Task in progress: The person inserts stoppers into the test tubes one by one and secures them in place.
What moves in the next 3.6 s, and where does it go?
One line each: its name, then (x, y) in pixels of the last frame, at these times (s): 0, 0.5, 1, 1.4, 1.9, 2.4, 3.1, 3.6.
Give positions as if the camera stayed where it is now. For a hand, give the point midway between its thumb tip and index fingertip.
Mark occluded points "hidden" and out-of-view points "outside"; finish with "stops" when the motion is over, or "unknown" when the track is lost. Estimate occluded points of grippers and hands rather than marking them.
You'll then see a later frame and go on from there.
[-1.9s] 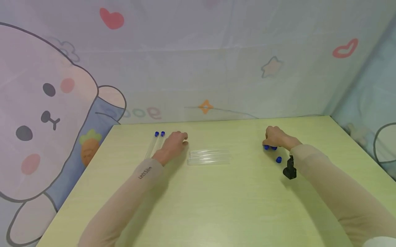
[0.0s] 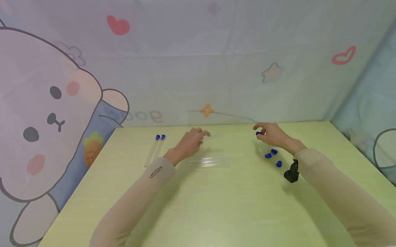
blue stopper: (259, 133) (256, 131) (249, 131) (244, 130) (237, 129) (234, 131) (231, 132) (230, 132)
right hand: (251, 133) (249, 127) (245, 130) (239, 128) (235, 130) (232, 132) (229, 133) (228, 132)

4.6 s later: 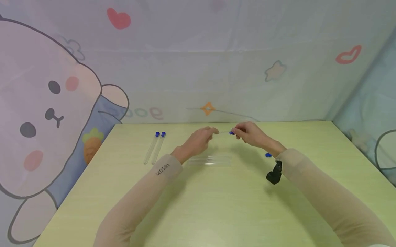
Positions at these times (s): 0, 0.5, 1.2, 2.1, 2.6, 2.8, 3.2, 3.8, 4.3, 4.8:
clear test tube: (212, 134) (213, 136) (210, 136) (214, 136) (207, 134) (203, 134) (192, 135) (173, 137) (166, 141) (162, 145)
blue stopper: (232, 132) (233, 133) (231, 132) (233, 130) (225, 126) (220, 125) (208, 124) (184, 123) (174, 127) (168, 131)
left hand: (212, 135) (215, 135) (215, 138) (216, 134) (210, 132) (206, 131) (196, 132) (178, 133) (170, 135) (167, 138)
right hand: (230, 133) (231, 131) (230, 132) (231, 129) (238, 127) (244, 130) (256, 145) (261, 152) (261, 155) (260, 156)

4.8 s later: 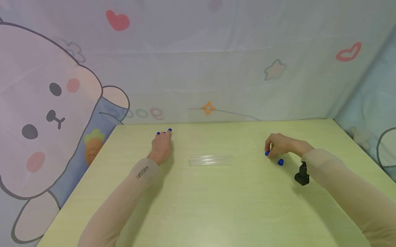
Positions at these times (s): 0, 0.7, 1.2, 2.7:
left hand: (168, 137) (167, 141) (166, 141) (208, 152)

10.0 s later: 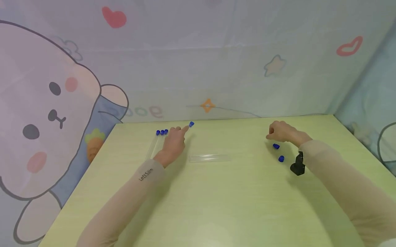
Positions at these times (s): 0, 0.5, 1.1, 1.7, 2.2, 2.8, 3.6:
clear test tube: (178, 137) (168, 140) hidden hidden hidden (167, 148) (167, 148)
blue stopper: (191, 123) (176, 127) (171, 130) (168, 132) stops
left hand: (185, 131) (172, 136) (169, 139) (168, 140) (175, 140) (194, 146) unknown
right hand: (262, 136) (268, 144) stops

